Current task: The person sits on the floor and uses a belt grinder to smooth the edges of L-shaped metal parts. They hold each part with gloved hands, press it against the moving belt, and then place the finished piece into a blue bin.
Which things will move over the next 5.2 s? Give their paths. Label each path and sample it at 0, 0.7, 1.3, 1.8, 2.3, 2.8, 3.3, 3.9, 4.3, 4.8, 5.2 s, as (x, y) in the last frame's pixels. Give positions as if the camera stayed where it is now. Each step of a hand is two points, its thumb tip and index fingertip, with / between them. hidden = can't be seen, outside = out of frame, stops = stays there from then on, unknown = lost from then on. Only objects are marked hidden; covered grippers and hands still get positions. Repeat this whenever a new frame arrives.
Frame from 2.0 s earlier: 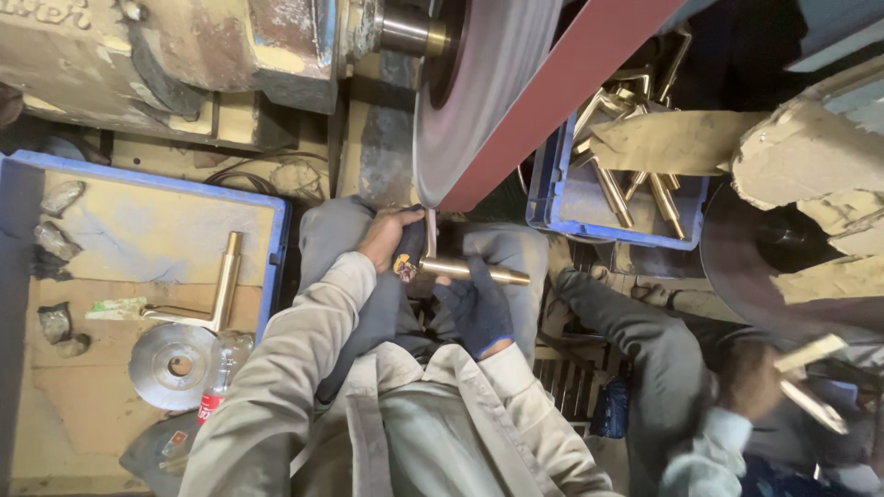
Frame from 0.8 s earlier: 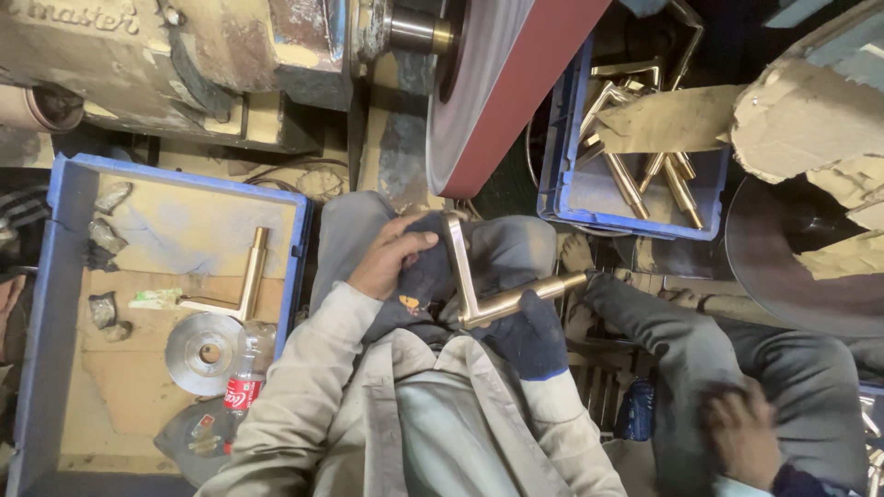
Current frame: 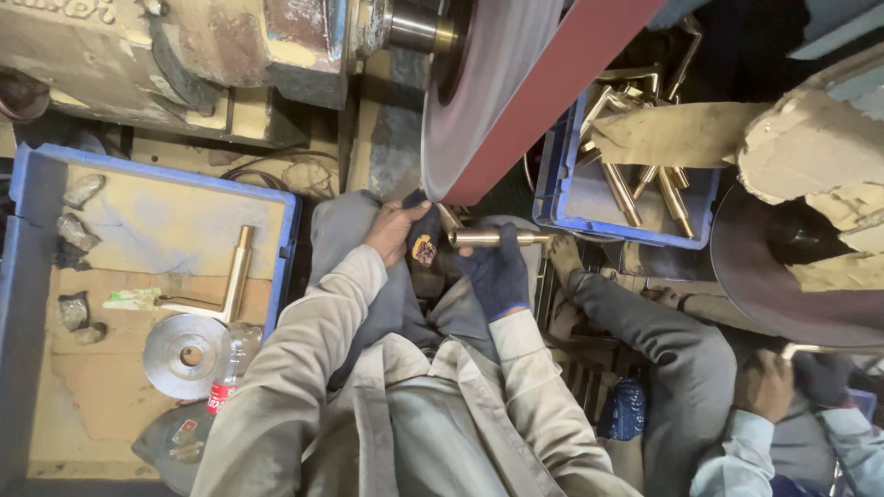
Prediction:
L-shaped brass part: (470, 237) (460, 216) (454, 249) (459, 309) (461, 316) (452, 315) (458, 276) (459, 227) (459, 218) (463, 241) (431, 298)
dark cloth pad with orange patch: (423, 232) (422, 225) (411, 243) (402, 278) (404, 281) (403, 281) (416, 258) (422, 229) (425, 224) (411, 251) (419, 338)
left hand: (429, 204)/(433, 203) (417, 195)/(422, 197) (410, 215)/(415, 215) (415, 248)/(421, 217) (413, 254)/(424, 219) (408, 251)/(419, 223) (423, 226)/(429, 224) (423, 200)/(434, 203) (425, 198)/(433, 196) (416, 216)/(424, 227) (419, 308)/(423, 291)
right hand: (514, 232)/(487, 226) (500, 208)/(476, 209) (489, 239)/(477, 238) (506, 285)/(478, 296) (511, 295)/(479, 304) (508, 298)/(482, 300) (503, 263)/(477, 267) (495, 219)/(474, 225) (495, 209)/(470, 212) (492, 231)/(477, 235) (448, 293)/(435, 281)

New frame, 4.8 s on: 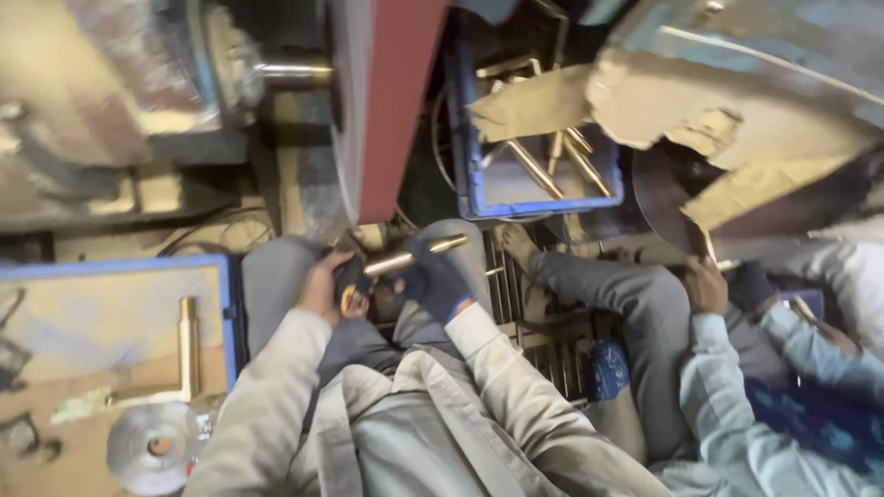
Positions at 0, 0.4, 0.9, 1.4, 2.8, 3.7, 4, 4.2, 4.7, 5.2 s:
L-shaped brass part: (391, 262) (357, 324) (193, 333) (172, 354) (107, 365) stops
L-shaped brass part: (580, 160) (580, 160) (580, 160) (580, 160) hidden (590, 184) (579, 221) (547, 269) (397, 386) (398, 336)
dark cloth pad with orange patch: (352, 286) (375, 366) (227, 359) (196, 379) (280, 287) (272, 293) (271, 294) (287, 305) (351, 351) (339, 335)
left hand: (347, 252)/(358, 260) (366, 337)/(367, 320) (182, 338)/(192, 331) (143, 372)/(167, 354) (299, 282)/(277, 282) (293, 283)/(278, 289) (300, 292)/(279, 291) (313, 314)/(277, 291) (368, 322)/(376, 324) (340, 307)/(344, 299)
right hand: (419, 244)/(407, 253) (385, 314)/(372, 307) (345, 352)/(326, 344) (366, 309)/(357, 306) (593, 162)/(609, 152) (613, 206)/(614, 185) (616, 257)/(616, 235) (591, 313)/(586, 284) (452, 394)/(429, 356) (438, 290)/(415, 293)

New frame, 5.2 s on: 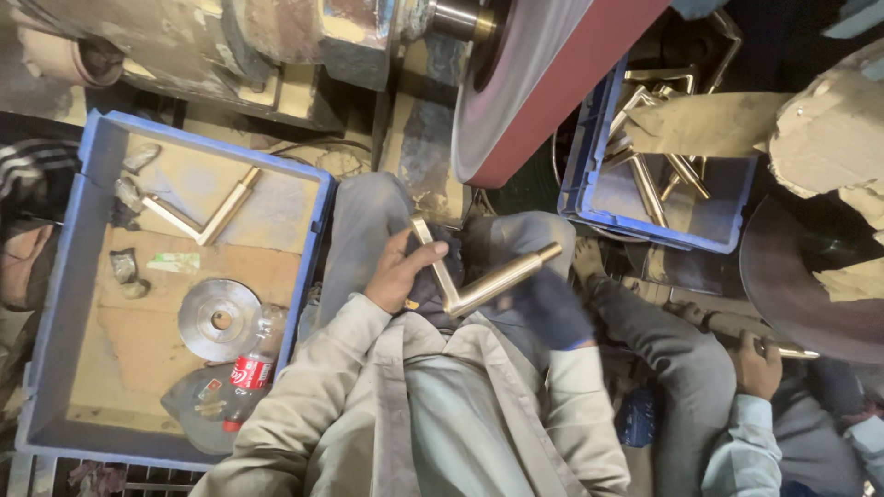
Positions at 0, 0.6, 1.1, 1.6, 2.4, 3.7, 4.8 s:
L-shaped brass part: (470, 295) (499, 278) (543, 266) (528, 260) (524, 205) (507, 193) (487, 201)
dark cloth pad with orange patch: (430, 273) (446, 259) (367, 238) (399, 228) (443, 213) (433, 206) (428, 207)
left hand: (441, 248)/(445, 243) (469, 275)/(454, 242) (379, 234)/(372, 211) (394, 247)/(385, 203) (462, 214)/(463, 205) (452, 200)/(453, 193) (442, 190)/(444, 187)
right hand: (536, 268)/(507, 262) (497, 281)/(485, 268) (529, 277)/(540, 250) (521, 268)/(530, 247) (523, 210)/(539, 193) (512, 196)/(520, 177) (512, 182)/(507, 172)

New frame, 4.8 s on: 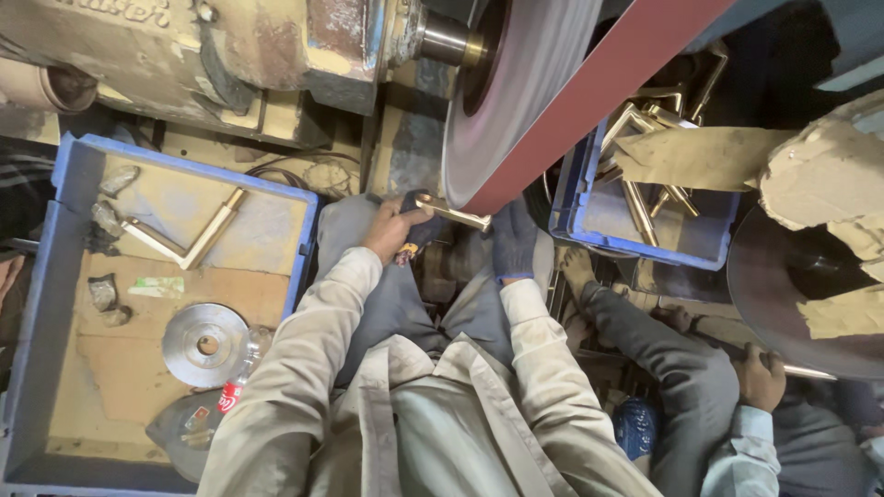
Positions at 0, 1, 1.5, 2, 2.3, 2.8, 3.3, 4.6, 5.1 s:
L-shaped brass part: (477, 221) (505, 236) (481, 226) (494, 233) (479, 225) (491, 229) (491, 227) (520, 228) (510, 224)
dark cloth pad with orange patch: (417, 226) (438, 238) (427, 229) (430, 233) (426, 229) (427, 230) (425, 228) (445, 244) (449, 239)
left hand: (430, 209)/(433, 205) (453, 219)/(453, 222) (437, 208)/(430, 215) (445, 215)/(445, 217) (437, 212)/(436, 219) (435, 213)/(440, 213) (435, 213)/(435, 214) (461, 227)/(462, 224) (462, 217)/(465, 221)
right hand: (500, 201)/(495, 191) (515, 223)/(515, 210) (487, 219)/(503, 190) (503, 214)/(509, 198) (493, 204)/(503, 193) (514, 199)/(505, 201) (508, 202)/(506, 198) (530, 211)/(538, 202) (522, 196)/(526, 199)

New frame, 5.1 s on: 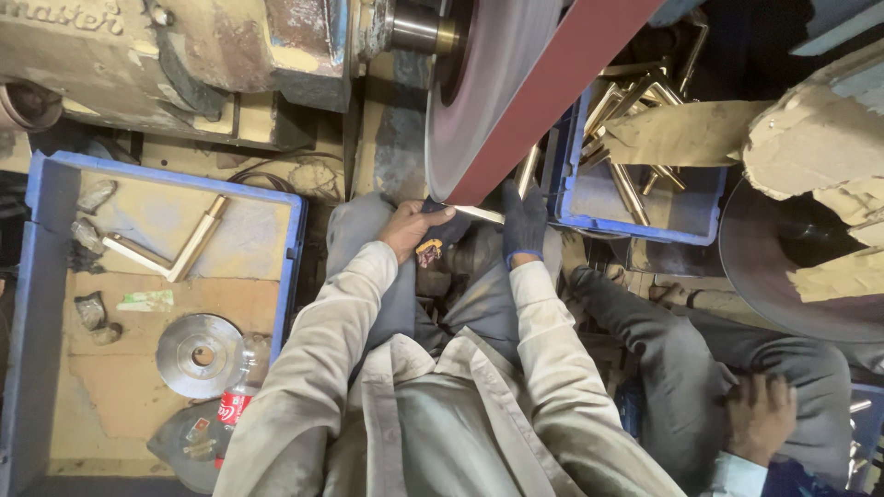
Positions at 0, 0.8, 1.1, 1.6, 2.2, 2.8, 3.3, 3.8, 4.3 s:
L-shaped brass part: (500, 217) (507, 217) (494, 213) (498, 214) (499, 210) (480, 209) (427, 201) (471, 213) (473, 213)
dark cloth pad with orange patch: (439, 235) (433, 239) (436, 232) (431, 234) (427, 233) (425, 227) (423, 229) (418, 233) (416, 235)
left hand: (451, 211)/(454, 215) (447, 219)/(450, 215) (448, 210)/(450, 214) (443, 215)/(447, 214) (440, 212)/(446, 211) (437, 207)/(441, 210) (433, 207)/(433, 213) (430, 212)/(434, 210) (427, 215)/(431, 212)
right hand: (510, 188)/(515, 190) (516, 198)/(523, 188) (507, 176)/(508, 187) (514, 186)/(523, 172) (517, 187)/(530, 169) (502, 181)/(508, 166) (486, 183)/(487, 175) (500, 189)/(495, 183) (494, 197)/(499, 183)

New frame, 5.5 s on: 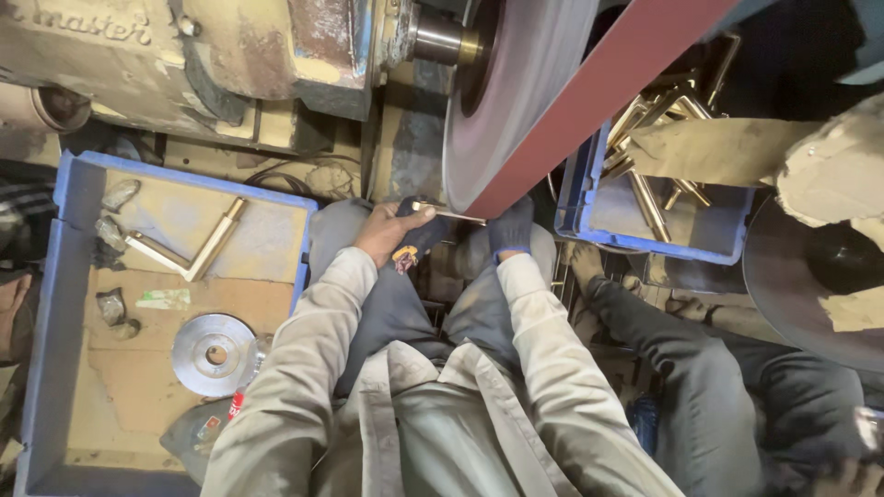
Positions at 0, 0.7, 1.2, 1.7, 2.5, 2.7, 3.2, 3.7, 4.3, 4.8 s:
L-shaped brass part: (470, 218) (505, 247) (499, 227) (490, 221) (461, 215) (458, 216) (452, 218) (473, 221) (497, 244) (467, 302)
dark cloth pad with orange patch: (418, 236) (426, 249) (438, 243) (433, 238) (410, 237) (408, 238) (404, 237) (418, 237) (440, 249) (413, 255)
left hand: (431, 213)/(431, 218) (436, 235)/(447, 223) (447, 222)/(453, 220) (440, 215)/(443, 212) (414, 210)/(419, 213) (411, 210)/(417, 213) (405, 210)/(411, 215) (426, 213)/(430, 213) (451, 227)/(456, 227) (429, 236)/(437, 224)
right hand: (494, 194)/(492, 192) (523, 214)/(512, 218) (519, 201)/(509, 209) (496, 219)/(494, 201) (485, 201)/(477, 202) (484, 196)/(473, 199) (481, 197)/(470, 198) (500, 203)/(491, 209) (520, 222)/(512, 231) (504, 287)/(484, 285)

